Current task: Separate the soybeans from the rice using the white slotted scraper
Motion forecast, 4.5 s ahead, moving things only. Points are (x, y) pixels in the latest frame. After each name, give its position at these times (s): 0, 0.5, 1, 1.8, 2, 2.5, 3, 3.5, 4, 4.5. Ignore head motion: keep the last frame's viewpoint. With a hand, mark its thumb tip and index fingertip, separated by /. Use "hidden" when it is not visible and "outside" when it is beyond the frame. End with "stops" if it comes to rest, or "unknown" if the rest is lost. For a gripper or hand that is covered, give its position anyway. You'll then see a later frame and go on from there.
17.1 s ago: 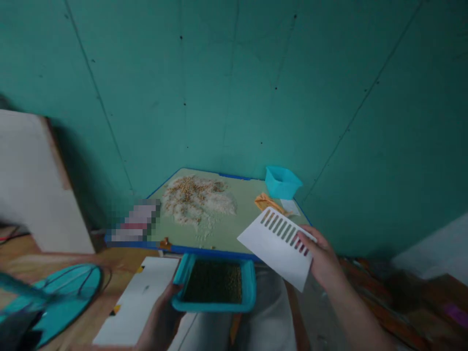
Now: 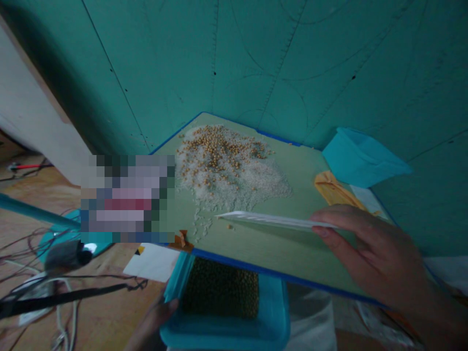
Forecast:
white slotted scraper: (276, 220) (275, 220) (272, 232) (276, 279) (277, 290) (303, 189) (297, 206) (309, 230) (313, 250) (317, 273)
teal plastic tub with beans: hidden (229, 302) (230, 302) (235, 310) (237, 314) (238, 303) (236, 304) (241, 305) (246, 307) (246, 308)
right hand: (319, 229)/(309, 227) (317, 229)/(307, 227) (321, 240)/(308, 239) (353, 295)/(326, 292) (367, 313)/(338, 306) (328, 194)/(325, 186) (331, 216)/(325, 208) (349, 244)/(342, 239) unknown

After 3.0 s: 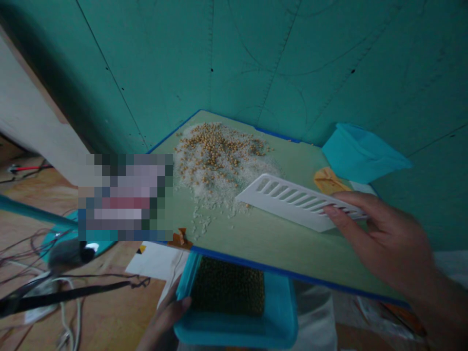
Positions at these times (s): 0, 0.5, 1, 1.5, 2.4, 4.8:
white slotted scraper: (296, 203) (308, 226) (312, 246) (316, 269) (263, 202) (354, 97)
teal plastic tub with beans: (236, 300) (241, 302) (245, 304) (246, 305) (243, 306) hidden
left hand: (187, 289)/(187, 275) (193, 288)/(194, 270) (196, 290)/(198, 272) (195, 292)/(197, 275) (193, 291)/(198, 276) unknown
right hand: (330, 212)/(324, 204) (348, 240)/(341, 235) unknown

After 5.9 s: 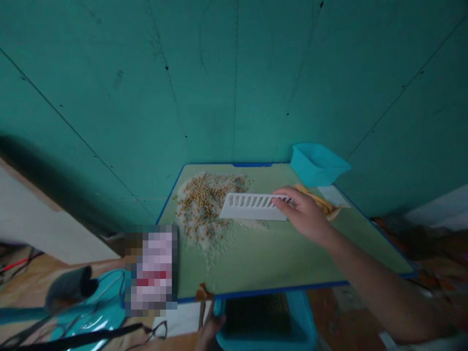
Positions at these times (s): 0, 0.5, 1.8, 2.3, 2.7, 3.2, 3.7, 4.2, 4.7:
white slotted scraper: (255, 207) (246, 208) (263, 223) (269, 230) (268, 226) (268, 233) (266, 230) (265, 238) (268, 248)
right hand: (274, 200)/(270, 198) (266, 207)/(261, 207) (283, 219)/(278, 217) (290, 228)/(286, 226) (289, 224)/(284, 221) (290, 230)/(285, 228) (287, 227)/(282, 225) (288, 234)/(283, 232) (294, 244)/(288, 243)

